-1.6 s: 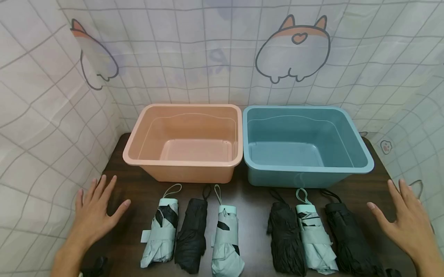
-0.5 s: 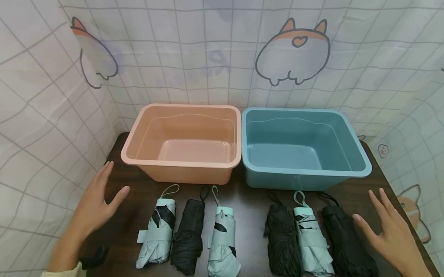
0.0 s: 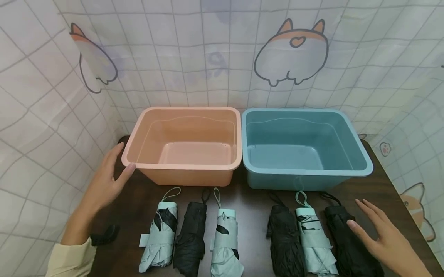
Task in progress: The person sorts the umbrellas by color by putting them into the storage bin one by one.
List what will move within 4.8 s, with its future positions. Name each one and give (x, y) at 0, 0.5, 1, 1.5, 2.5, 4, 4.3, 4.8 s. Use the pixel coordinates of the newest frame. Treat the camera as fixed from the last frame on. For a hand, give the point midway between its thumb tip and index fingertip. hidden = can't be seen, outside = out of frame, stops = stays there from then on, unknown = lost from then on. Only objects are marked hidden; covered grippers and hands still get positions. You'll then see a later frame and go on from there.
black folded umbrella: (348, 241) (348, 241) (348, 241) (346, 239) (347, 239) (375, 228) (383, 221) (401, 207)
left hand: (133, 153) (145, 139) (147, 138) (146, 140) stops
right hand: (348, 206) (345, 216) (345, 216) (342, 217) (340, 220) (371, 204) (378, 195) (396, 182)

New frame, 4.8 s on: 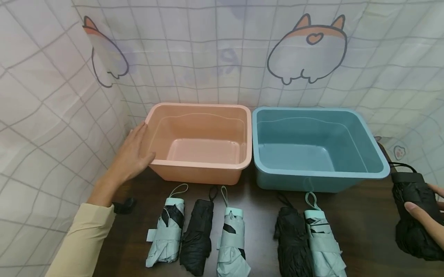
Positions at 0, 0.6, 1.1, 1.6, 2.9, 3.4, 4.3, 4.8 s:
black folded umbrella: (418, 215) (410, 176) (389, 139) (361, 127) (314, 154) stops
right hand: (414, 189) (403, 153) (382, 120) (351, 116) (321, 124) (328, 132) (334, 196) (322, 216)

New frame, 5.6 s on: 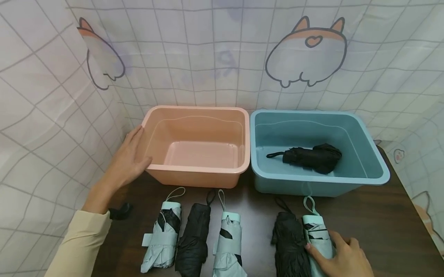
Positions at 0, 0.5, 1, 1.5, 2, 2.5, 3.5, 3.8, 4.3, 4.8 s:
mint green folded umbrella: (321, 247) (320, 247) (320, 247) (320, 247) (320, 248) (320, 247) (322, 245) (324, 242) (328, 234) (322, 220)
right hand: (316, 236) (318, 237) (318, 243) (316, 241) (316, 236) (316, 237) (316, 232) (319, 228) (321, 220) (313, 211)

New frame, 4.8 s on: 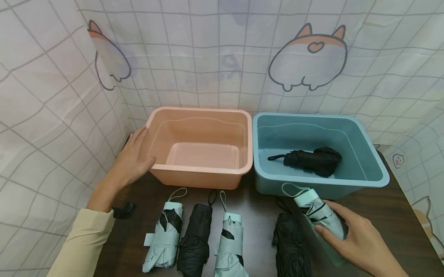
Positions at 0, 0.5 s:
mint green folded umbrella: (323, 220) (319, 206)
right hand: (314, 212) (311, 199)

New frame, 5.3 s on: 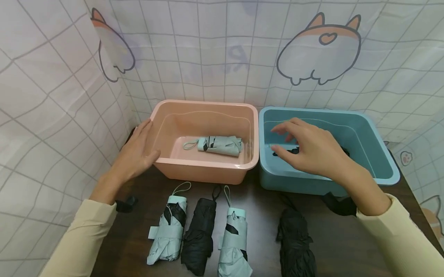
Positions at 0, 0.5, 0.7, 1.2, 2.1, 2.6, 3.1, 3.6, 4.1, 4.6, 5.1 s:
black folded umbrella: (296, 244) (296, 244) (296, 244) (296, 244) (295, 242) (295, 241) (295, 241) (295, 241) (298, 242) (309, 235) (325, 230)

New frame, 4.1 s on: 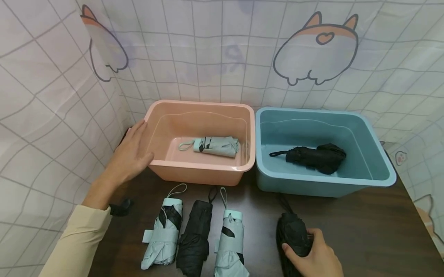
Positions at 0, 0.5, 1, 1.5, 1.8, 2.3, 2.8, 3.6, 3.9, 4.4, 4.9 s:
black folded umbrella: (295, 244) (306, 237) (321, 232) (347, 208) (354, 187) (360, 146) (348, 135) (335, 143) (328, 152) (300, 163) (300, 163)
right hand: (292, 233) (298, 223) (313, 215) (337, 194) (347, 174) (353, 139) (338, 131) (324, 142) (327, 145) (331, 140) (351, 137)

